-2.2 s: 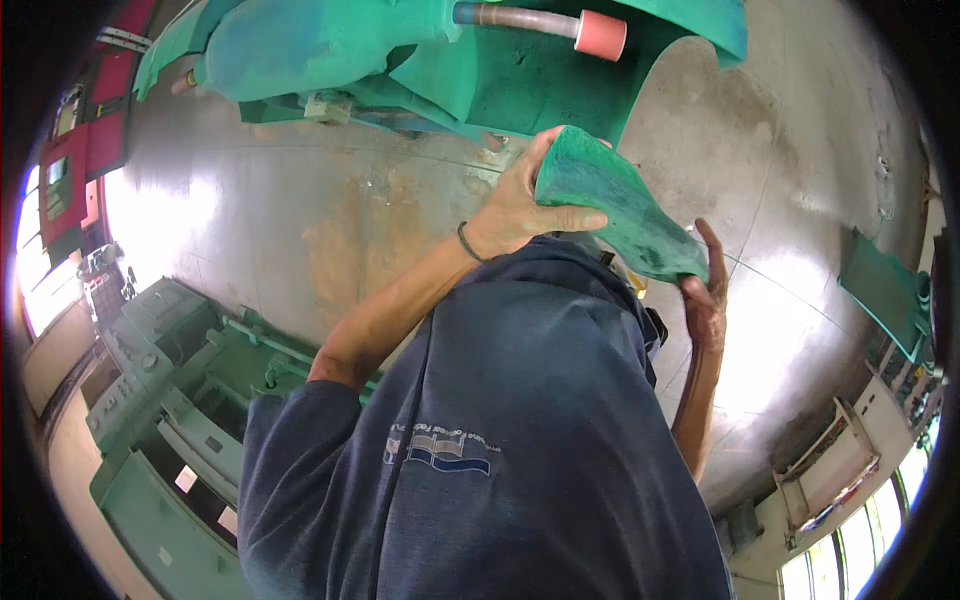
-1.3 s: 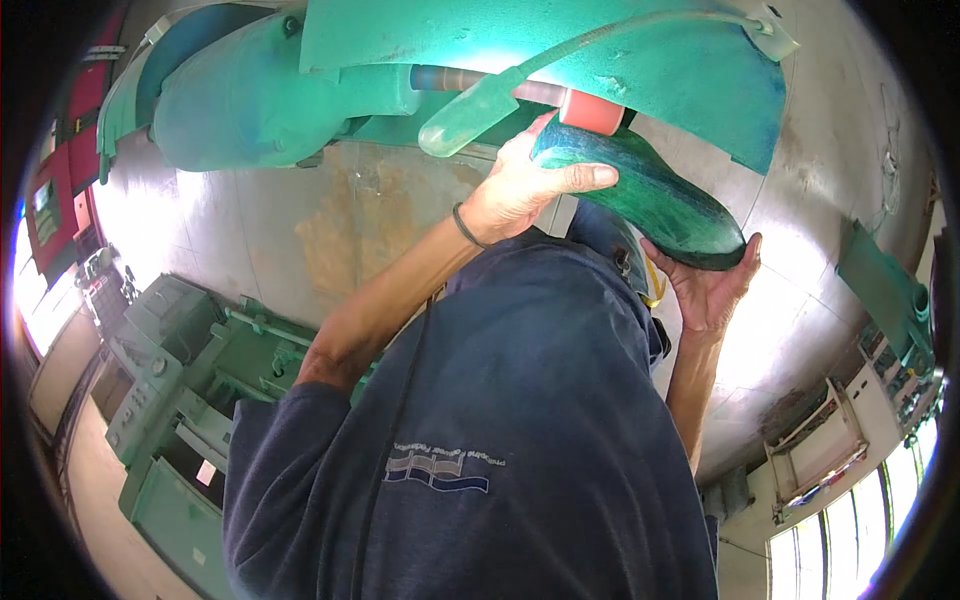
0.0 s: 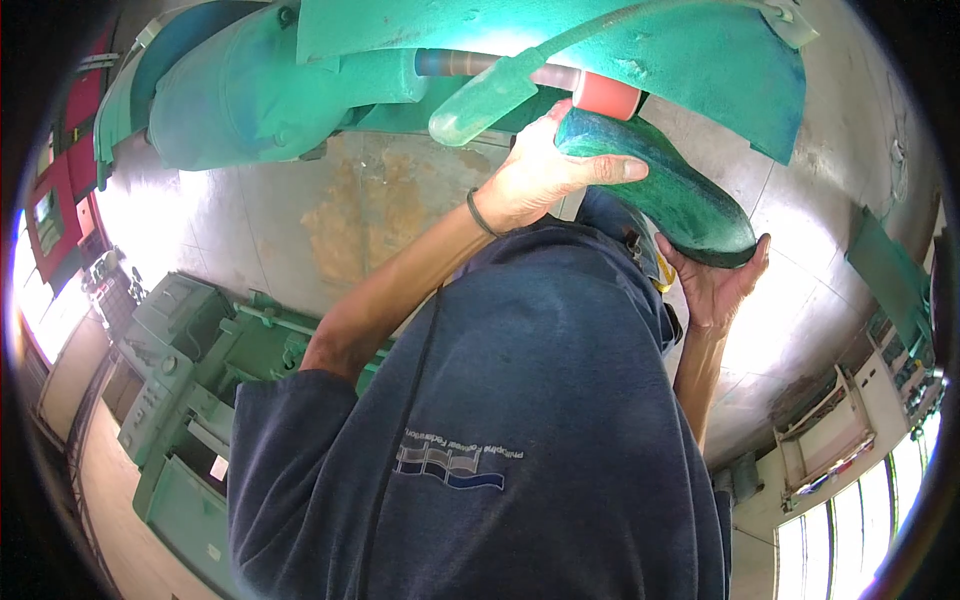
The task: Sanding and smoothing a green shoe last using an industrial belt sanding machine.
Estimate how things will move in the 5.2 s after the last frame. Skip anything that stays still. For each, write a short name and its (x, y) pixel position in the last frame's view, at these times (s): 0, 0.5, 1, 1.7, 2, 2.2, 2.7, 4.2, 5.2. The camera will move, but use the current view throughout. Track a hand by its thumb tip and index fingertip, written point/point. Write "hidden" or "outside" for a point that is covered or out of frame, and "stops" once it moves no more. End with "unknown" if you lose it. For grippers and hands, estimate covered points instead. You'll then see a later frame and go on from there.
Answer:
green shoe last: (663, 184) (655, 176) (644, 166) (627, 166) (626, 167) (628, 166) (635, 172) (612, 209) (593, 221)
left hand: (631, 176)/(621, 118) (617, 168)/(607, 106) (577, 161)/(570, 101) (537, 155)/(521, 94) (530, 154)/(516, 94) (539, 156)/(531, 98) (576, 167)/(572, 107) (568, 259)/(579, 192) (520, 396)/(516, 382)
right hand: (770, 242)/(716, 200) (775, 228)/(715, 186) (767, 202)/(696, 167) (744, 184)/(674, 152) (739, 186)/(671, 153) (744, 194)/(677, 160) (762, 215)/(697, 175) (619, 195)/(573, 180) (605, 217)/(563, 205)

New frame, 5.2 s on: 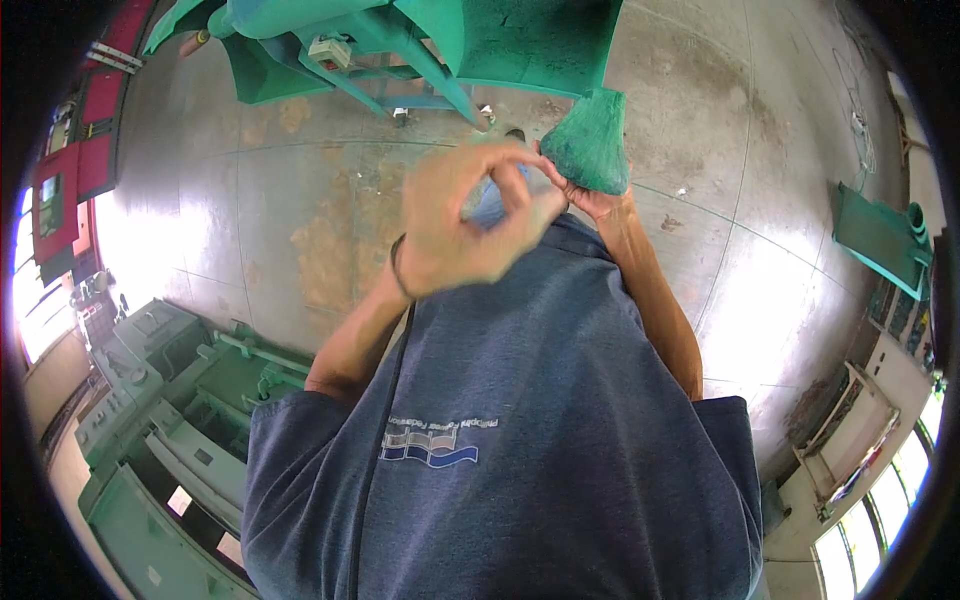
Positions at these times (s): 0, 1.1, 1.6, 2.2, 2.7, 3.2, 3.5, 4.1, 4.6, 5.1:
green shoe last: (590, 144) (593, 134) (564, 124) (546, 140) (550, 139) (584, 105) (592, 86) (596, 77) (605, 76) (594, 71)
left hand: (549, 206)/(543, 159) (566, 157)/(528, 113) (524, 68)/(538, 62) (457, 68)/(547, 89) (463, 69)/(548, 89) (551, 43)/(561, 45) (555, 25)/(569, 41) (554, 22)/(556, 43) (563, 19)/(562, 35) (556, 21)/(560, 36)
right hand: (599, 140)/(558, 130) (623, 124)/(599, 118) (606, 196)/(610, 150) (547, 198)/(551, 159) (544, 176)/(552, 149) (596, 81)/(563, 94) (617, 54)/(566, 67) (627, 26)/(569, 23) (640, 32)/(577, 30) (618, 25)/(570, 27)

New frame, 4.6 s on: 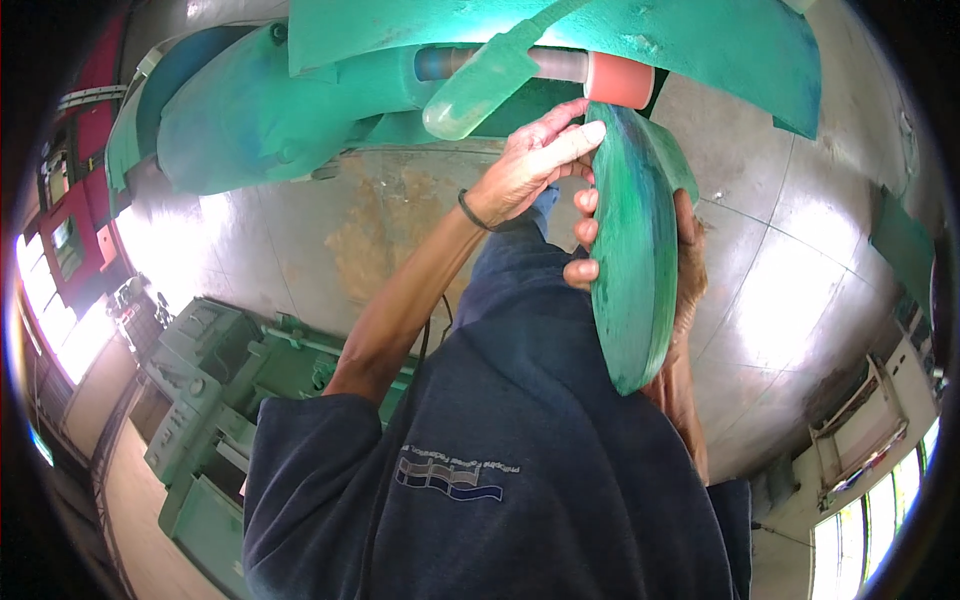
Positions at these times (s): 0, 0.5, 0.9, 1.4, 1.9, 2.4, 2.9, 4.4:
green shoe last: (634, 232) (625, 201) (635, 255) (636, 249) (632, 246) (623, 207) (633, 239) (640, 242)
left hand: (594, 129)/(593, 107) (585, 114)/(590, 100) (590, 155)/(596, 117) (593, 145)/(595, 114) (588, 149)/(588, 116) (575, 116)/(583, 95) (575, 147)/(588, 109) (580, 140)/(608, 116)
right hand: (690, 194)/(608, 178) (665, 156)/(602, 152) (689, 233)/(602, 215) (692, 222)/(608, 199) (690, 222)/(607, 204) (662, 164)/(600, 168) (672, 201)/(606, 201) (682, 191)/(618, 195)

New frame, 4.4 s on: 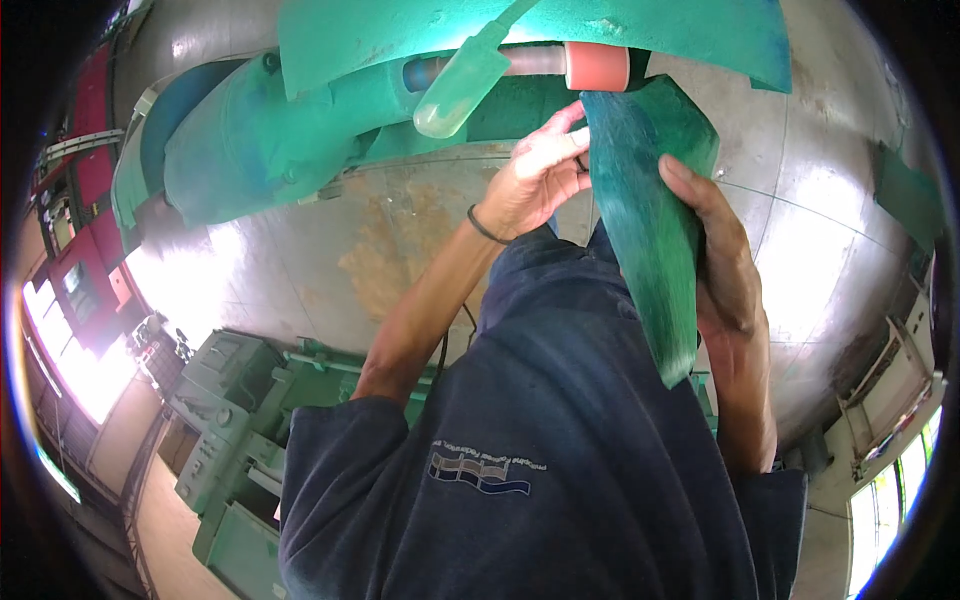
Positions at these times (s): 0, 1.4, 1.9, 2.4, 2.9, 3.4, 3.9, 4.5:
green shoe last: (648, 217) (641, 228) (634, 218) (629, 181) (621, 227) (585, 255) (580, 287) (614, 260)
left hand: (578, 128)/(601, 103) (588, 136)/(589, 103) (583, 117)/(581, 101) (570, 106)/(581, 84) (553, 140)/(586, 103) (481, 187)/(581, 194) (474, 231)/(574, 225) (550, 184)/(586, 171)
right hand: (679, 160)/(621, 173) (697, 199)/(614, 189) (687, 171)/(603, 164) (658, 145)/(601, 160) (638, 253)/(602, 205) (558, 307)/(622, 215) (561, 341)/(616, 248) (652, 295)/(612, 255)

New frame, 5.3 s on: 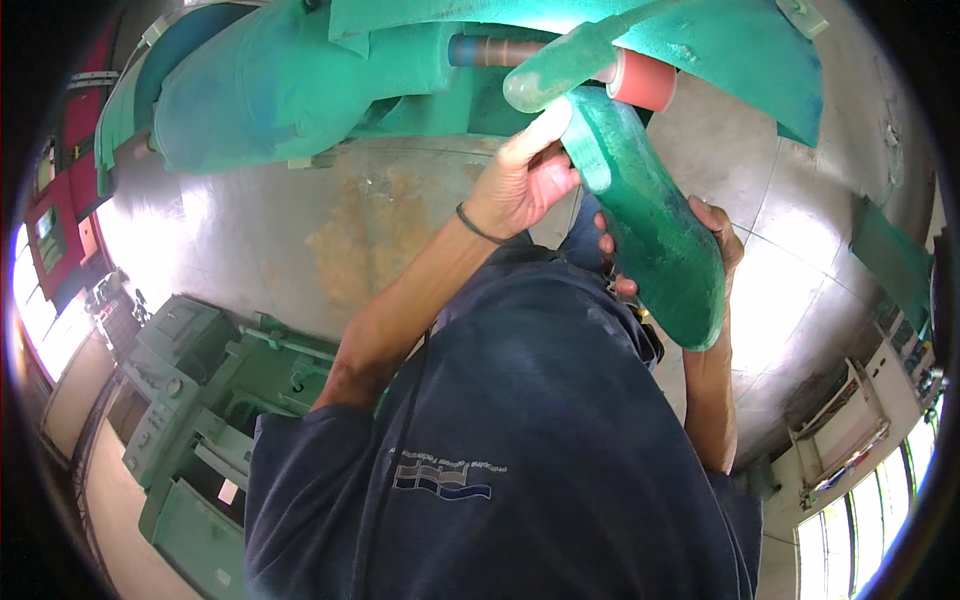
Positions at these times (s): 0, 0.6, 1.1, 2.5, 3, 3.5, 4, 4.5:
green shoe last: (645, 213) (650, 233) (653, 232) (629, 223) (629, 224) (622, 215) stops
left hand: (555, 109)/(592, 101) (569, 124)/(606, 120) (560, 125)/(607, 124) (555, 144)/(589, 134) (563, 141)/(592, 131) (543, 133)/(580, 125) (541, 131)/(585, 124) (546, 131)/(601, 126)
right hand: (709, 198)/(620, 189) (728, 227)/(632, 216) (730, 242)/(634, 223) (693, 242)/(621, 217) (693, 247)/(615, 217) (678, 236)/(632, 198) (677, 244)/(643, 197) (660, 281)/(656, 186)

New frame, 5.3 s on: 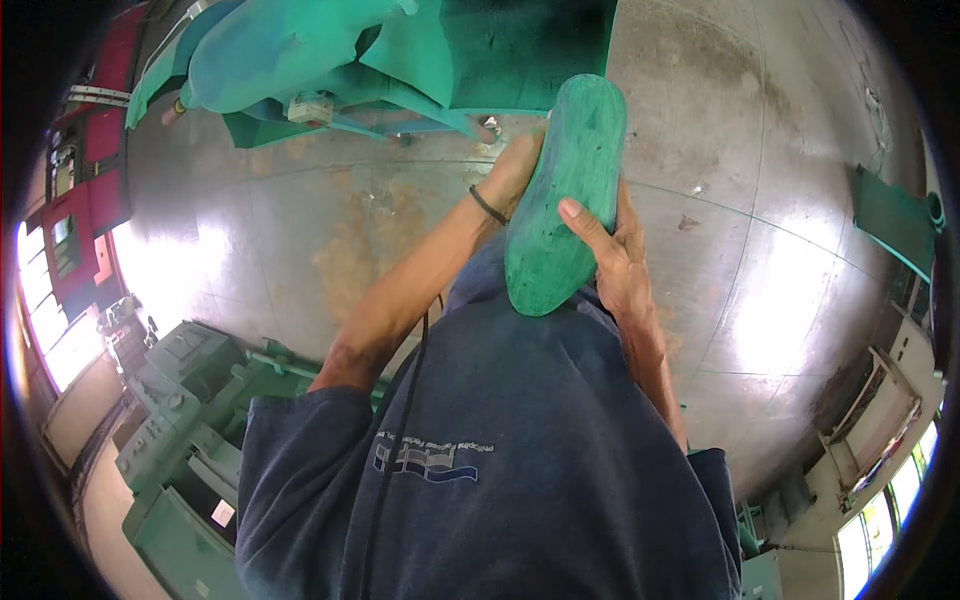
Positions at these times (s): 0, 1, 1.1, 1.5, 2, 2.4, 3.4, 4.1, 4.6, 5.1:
green shoe last: (567, 195) (565, 159) (559, 158) (557, 122) (558, 132) (553, 126) (548, 114) stops
left hand: (554, 122)/(577, 133) (526, 74)/(558, 88) (519, 65)/(555, 77) (505, 41)/(536, 46) (504, 48)/(535, 53) (509, 56)/(536, 63) (512, 66)/(521, 67) (516, 58)/(519, 59) (520, 63)/(516, 61) (499, 72)/(526, 84)
right hand: (569, 203)/(586, 163) (567, 124)/(578, 113) (566, 103)/(564, 104) (567, 46)/(537, 80) (578, 61)/(539, 95) (573, 75)/(556, 90) (549, 96)/(558, 87) (554, 89)/(547, 97) (555, 88)/(547, 97) (542, 98)/(564, 84)

